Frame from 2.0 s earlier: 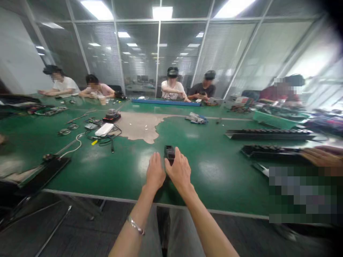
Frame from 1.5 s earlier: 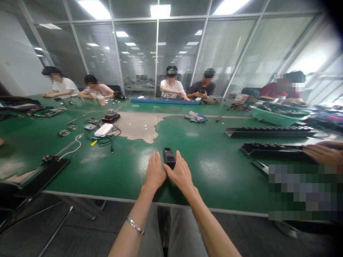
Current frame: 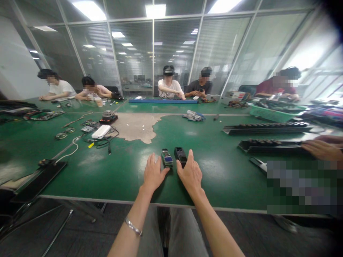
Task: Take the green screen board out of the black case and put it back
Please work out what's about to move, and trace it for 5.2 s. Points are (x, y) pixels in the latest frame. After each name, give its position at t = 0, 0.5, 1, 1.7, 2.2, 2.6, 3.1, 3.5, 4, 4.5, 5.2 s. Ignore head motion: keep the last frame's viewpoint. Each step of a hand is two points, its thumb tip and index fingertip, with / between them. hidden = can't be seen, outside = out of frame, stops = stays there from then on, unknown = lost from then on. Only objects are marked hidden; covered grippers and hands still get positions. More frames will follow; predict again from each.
black plastic case: (181, 156) (180, 156) (181, 156) (166, 152) (166, 157) (167, 157) (167, 155) (169, 151) (183, 156) stops
left hand: (168, 168)/(161, 157) (166, 168)/(164, 159) (166, 169)/(163, 160) (159, 168)/(157, 154) (157, 167)/(156, 154) (159, 169)/(157, 155) (164, 170)/(160, 157) (167, 170)/(161, 158) stops
right hand: (181, 161)/(193, 150) (180, 162)/(191, 151) (181, 159)/(192, 149) (165, 157)/(176, 144) (165, 162)/(174, 150) (166, 164)/(178, 151) (165, 159)/(174, 147) (169, 152)/(180, 142) (183, 159)/(193, 150) (178, 163)/(191, 152) (182, 161)/(191, 152)

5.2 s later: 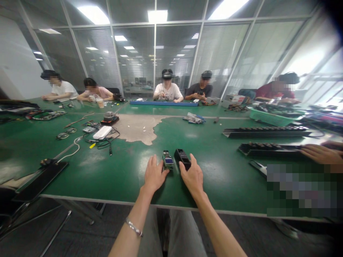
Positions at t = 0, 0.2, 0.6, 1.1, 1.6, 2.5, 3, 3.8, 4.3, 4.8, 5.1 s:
black plastic case: (182, 159) (181, 156) (169, 154) (167, 159) (168, 160) (169, 157) (184, 151) (183, 159) (182, 159) (180, 152) (170, 153)
left hand: (168, 170)/(164, 161) (168, 170)/(163, 161) (160, 170)/(155, 154) (158, 169)/(155, 154) (160, 170)/(157, 156) (165, 171)/(162, 156) (170, 172)/(162, 159) (168, 169)/(164, 160) (168, 169)/(164, 161) (166, 169)/(164, 161) (164, 171)/(157, 156)
right hand: (183, 163)/(191, 154) (182, 158)/(191, 150) (169, 158)/(179, 147) (167, 164)/(177, 151) (167, 168)/(178, 155) (168, 163)/(176, 152) (183, 156)/(194, 147) (181, 164)/(192, 155) (182, 165)/(189, 156) (181, 155)/(187, 149) (170, 155)/(179, 147)

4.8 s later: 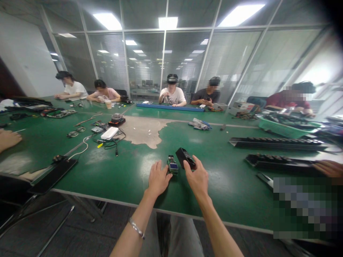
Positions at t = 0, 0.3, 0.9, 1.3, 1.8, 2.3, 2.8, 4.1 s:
black plastic case: (185, 158) (176, 159) (172, 161) (172, 164) (174, 164) (174, 162) (190, 158) (192, 165)
left hand: (171, 174)/(169, 166) (169, 176)/(163, 160) (162, 174)/(159, 158) (163, 175)/(160, 158) (168, 174)/(164, 158) (168, 176)/(165, 163) (174, 175)/(167, 162) (174, 174)/(168, 164)
right hand: (187, 162)/(193, 156) (176, 161)/(185, 153) (172, 165)/(180, 156) (172, 171)/(180, 159) (172, 169)/(184, 159) (173, 166)/(181, 156) (191, 161)/(202, 153) (192, 171)/(201, 162)

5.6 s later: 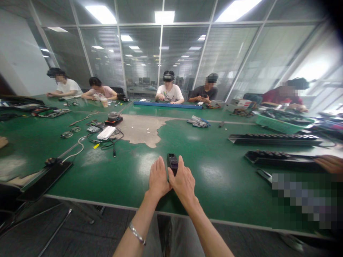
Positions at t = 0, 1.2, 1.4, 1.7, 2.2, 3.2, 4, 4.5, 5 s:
black plastic case: (173, 163) (179, 158) (190, 161) (192, 165) (193, 166) (192, 164) (191, 165) (176, 159) (174, 164)
left hand: (170, 177)/(162, 158) (175, 179)/(167, 164) (177, 179)/(166, 164) (176, 179)/(166, 162) (175, 177)/(169, 166) (176, 175)/(172, 164) (175, 176)/(170, 166) (173, 177)/(165, 159) (169, 173)/(164, 156)
right hand: (172, 168)/(181, 157) (179, 161)/(191, 151) (191, 165)/(203, 155) (192, 169)/(204, 158) (191, 171)/(204, 161) (190, 170)/(198, 161) (192, 171)/(198, 162) (176, 164)/(186, 153) (173, 170)/(183, 158)

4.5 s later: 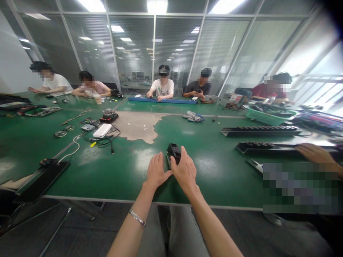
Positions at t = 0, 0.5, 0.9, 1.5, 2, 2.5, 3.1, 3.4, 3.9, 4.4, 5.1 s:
black plastic case: (174, 153) (172, 158) (173, 158) (174, 153) (193, 160) (191, 160) (191, 160) (186, 153) (173, 154) (173, 158) (173, 157)
left hand: (171, 170)/(163, 153) (167, 167)/(162, 151) (167, 167)/(162, 152) (172, 171)/(164, 154) (175, 170)/(168, 158) (175, 169)/(168, 158) (174, 170)/(168, 159) (173, 170)/(167, 159) (171, 171)/(164, 155) (169, 168)/(164, 154) (169, 170)/(166, 157)
right hand: (174, 157)/(183, 147) (172, 164)/(180, 152) (170, 162)/(183, 151) (175, 155)/(185, 144) (193, 163)/(207, 156) (189, 165)/(204, 157) (192, 164)/(203, 156) (188, 154)/(199, 147) (172, 156)/(183, 146) (172, 163)/(182, 151) (172, 161)/(180, 151)

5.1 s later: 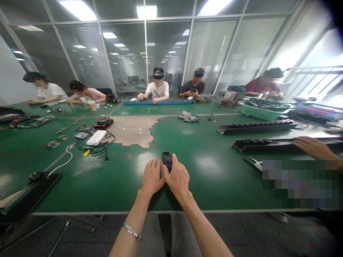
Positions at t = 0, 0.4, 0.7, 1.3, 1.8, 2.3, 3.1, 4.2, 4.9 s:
black plastic case: (168, 161) (179, 152) (186, 161) (186, 163) (187, 163) (171, 157) (167, 162) (169, 156) (187, 161)
right hand: (167, 166)/(174, 154) (178, 156)/(188, 146) (187, 166)/(196, 156) (184, 168)/(196, 158) (187, 165)/(197, 157) (171, 160)/(180, 149) (166, 169)/(175, 156) (171, 157)/(180, 145) (188, 163)/(198, 153)

